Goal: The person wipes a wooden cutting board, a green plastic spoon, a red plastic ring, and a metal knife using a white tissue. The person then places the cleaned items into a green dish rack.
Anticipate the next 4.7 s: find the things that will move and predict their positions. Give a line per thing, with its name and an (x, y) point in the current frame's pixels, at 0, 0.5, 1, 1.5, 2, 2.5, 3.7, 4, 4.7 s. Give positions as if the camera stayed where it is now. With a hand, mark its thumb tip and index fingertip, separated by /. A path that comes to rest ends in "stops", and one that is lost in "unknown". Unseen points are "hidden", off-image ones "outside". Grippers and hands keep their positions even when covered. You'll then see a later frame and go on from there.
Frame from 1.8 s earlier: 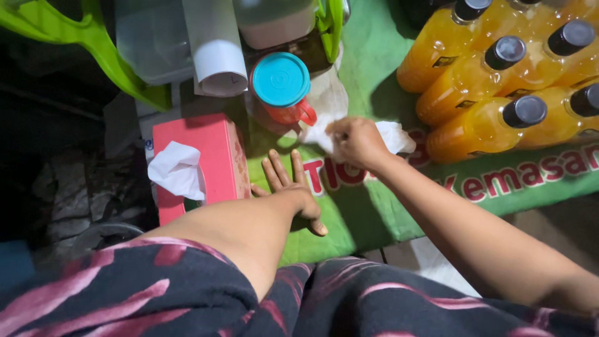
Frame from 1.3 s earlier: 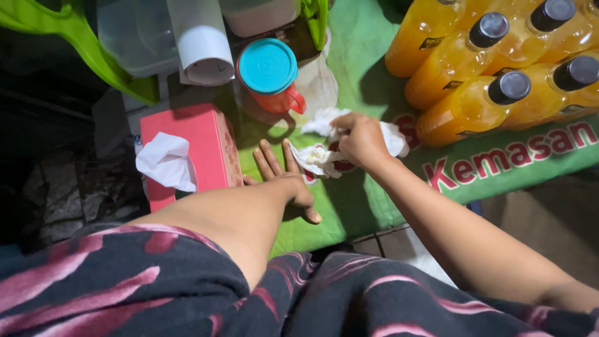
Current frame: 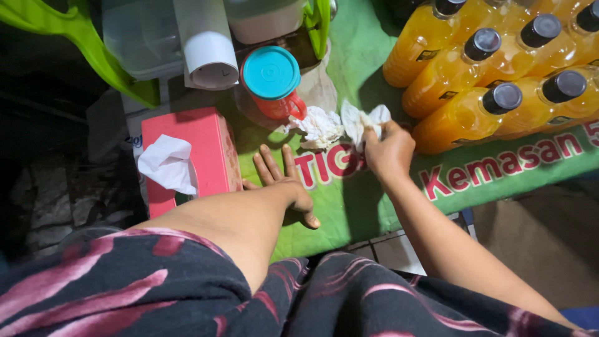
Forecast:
crumpled stained white tissue wad: (316, 126) (316, 123) (336, 69) (319, 158) (307, 165) (337, 154) (332, 228) (339, 229) (406, 195)
small crumpled white tissue: (364, 123) (370, 70) stops
right hand: (368, 131)/(378, 130) (325, 112)/(326, 95) (333, 90)/(347, 70) (330, 176)/(329, 164) (329, 168)/(317, 153) (357, 163)/(347, 147) (347, 248)/(330, 227) (369, 233)/(361, 212) (421, 202)/(418, 187)

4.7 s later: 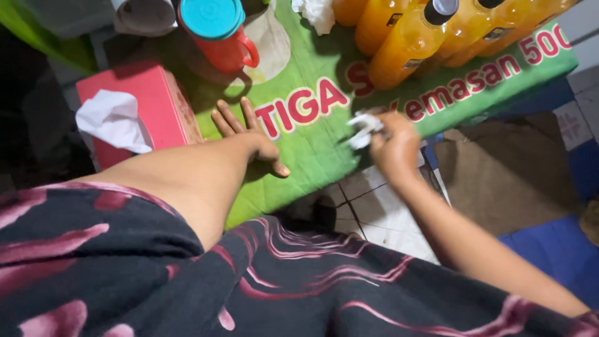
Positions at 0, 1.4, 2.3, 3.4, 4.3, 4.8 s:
pink tissue box: (136, 114) (140, 143) (131, 156) (109, 203) (260, 202) (339, 146)
crumpled stained white tissue wad: (364, 130) (298, 71) (222, 167) (215, 99) (253, 195) (274, 251)
left hand: (289, 169)/(240, 102) (141, 167)/(126, 167) (142, 174)/(107, 168) (132, 206)/(116, 202) (263, 168)/(238, 161) (325, 130)/(280, 114)
right hand: (377, 132)/(374, 118) (307, 71)/(303, 56) (244, 168)/(226, 167) (235, 104)/(222, 92) (251, 232)/(245, 213) (284, 260)/(268, 233)

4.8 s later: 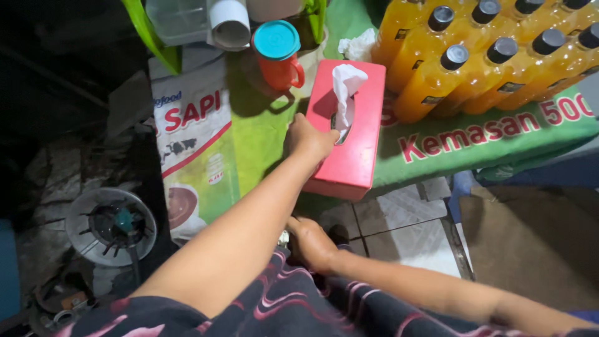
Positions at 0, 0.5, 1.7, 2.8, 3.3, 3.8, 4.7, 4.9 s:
pink tissue box: (345, 127) (342, 113) (347, 117) stops
crumpled stained white tissue wad: (284, 238) (304, 210) (225, 165) (224, 135) (174, 153) (176, 116) (314, 196) (348, 190)
left hand: (339, 135)/(304, 121) (336, 119)/(302, 117) (207, 180)/(177, 181) (208, 195)/(153, 177) (213, 193)/(169, 177) (211, 191)/(164, 173) (223, 196)/(193, 174) (261, 190)/(254, 156)
right hand: (291, 247)/(280, 221) (292, 213)/(286, 201) (229, 172)/(229, 163) (233, 139)/(233, 139) (189, 147)/(188, 151) (179, 105)/(183, 99) (314, 206)/(318, 205) (351, 198)/(346, 188)

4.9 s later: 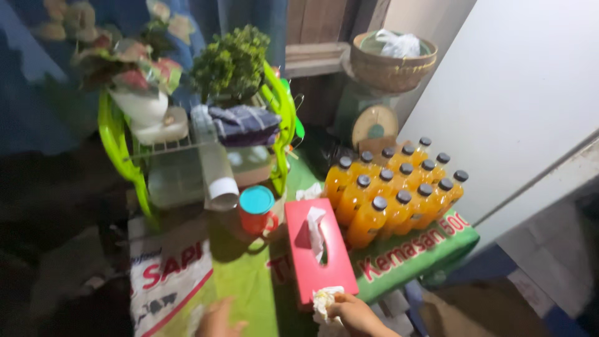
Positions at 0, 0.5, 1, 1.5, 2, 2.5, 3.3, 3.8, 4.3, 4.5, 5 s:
pink tissue box: (320, 250) (317, 245) (322, 245) (321, 259) (278, 278) (267, 269) (228, 286) (223, 281) (228, 278) stops
crumpled stained white tissue wad: (327, 304) (345, 281) (359, 281) (364, 290) (358, 293) (329, 242) (290, 267) (285, 271) (326, 270) (341, 250) (381, 228)
left hand: (245, 319)/(237, 284) (334, 298)/(328, 259) (351, 301)/(332, 258) (349, 320)/(334, 274) (238, 303)/(258, 285) (256, 301)/(217, 282) (197, 314)/(170, 296) (196, 305)/(165, 283) (228, 292)/(208, 272) (314, 248)/(297, 237) (372, 222)/(369, 218)
right hand: (330, 312)/(324, 303) (355, 290)/(343, 283) (366, 289)/(352, 280) (370, 298)/(356, 290) (360, 297)/(350, 297) (327, 242)/(315, 239) (291, 269)/(277, 264) (285, 270)/(272, 261) (328, 267)/(321, 264) (346, 248)/(336, 248) (404, 233)/(385, 210)

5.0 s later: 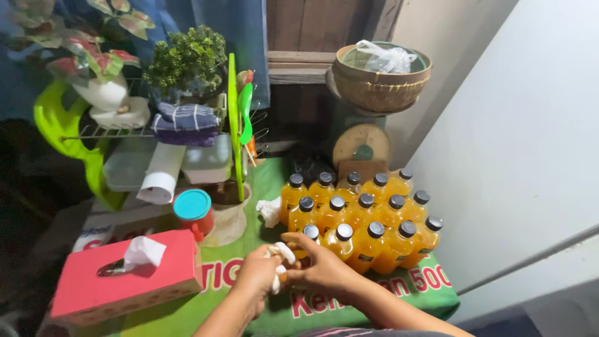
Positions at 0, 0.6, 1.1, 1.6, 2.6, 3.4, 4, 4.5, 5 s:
crumpled stained white tissue wad: (280, 263) (292, 251) (322, 187) (372, 151) (349, 167) (308, 178) (321, 178) (334, 178) (267, 163)
wooden cutting board: (361, 171) (361, 171) (361, 171) (361, 171) (368, 178) (361, 108) (282, 172) (250, 192) (251, 205)
left hand: (281, 253)/(286, 248) (290, 241)/(298, 233) (317, 196)/(319, 173) (370, 168)/(377, 147) (352, 174)/(345, 160) (313, 164)/(309, 165) (269, 175)/(284, 175) (248, 193)/(259, 191) (254, 231)/(258, 232)
right hand: (284, 277)/(282, 243) (303, 253)/(296, 238) (340, 189)/(339, 162) (401, 165)/(404, 154) (375, 177)/(374, 170) (379, 107)/(377, 104) (308, 189)/(299, 171) (319, 185)/(323, 176) (261, 168)/(257, 151)

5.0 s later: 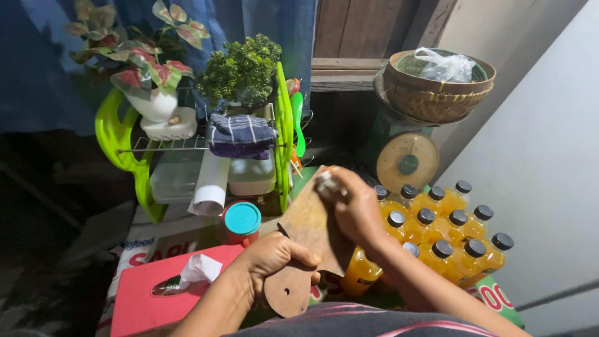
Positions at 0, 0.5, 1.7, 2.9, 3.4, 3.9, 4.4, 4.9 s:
crumpled stained white tissue wad: (328, 184) (340, 178) (333, 172) (288, 227) (296, 227) (297, 224) (298, 224) (347, 209)
wooden cutting board: (312, 229) (313, 232) (318, 240) (291, 222) (289, 223) (287, 221) (291, 225) (286, 219)
left hand: (314, 257)/(316, 257) (313, 261)/(315, 256) (313, 266)/(310, 267) (293, 248)/(298, 244) (290, 246)/(296, 242) (290, 245)/(294, 241) (283, 213)/(301, 236) (266, 210)/(291, 218)
right hand: (322, 190)/(318, 172) (339, 185)/(339, 170) (339, 183)/(330, 161) (312, 234)/(297, 219) (315, 233)/(300, 223) (311, 232)/(300, 220) (317, 233)/(297, 219) (349, 197)/(342, 193)

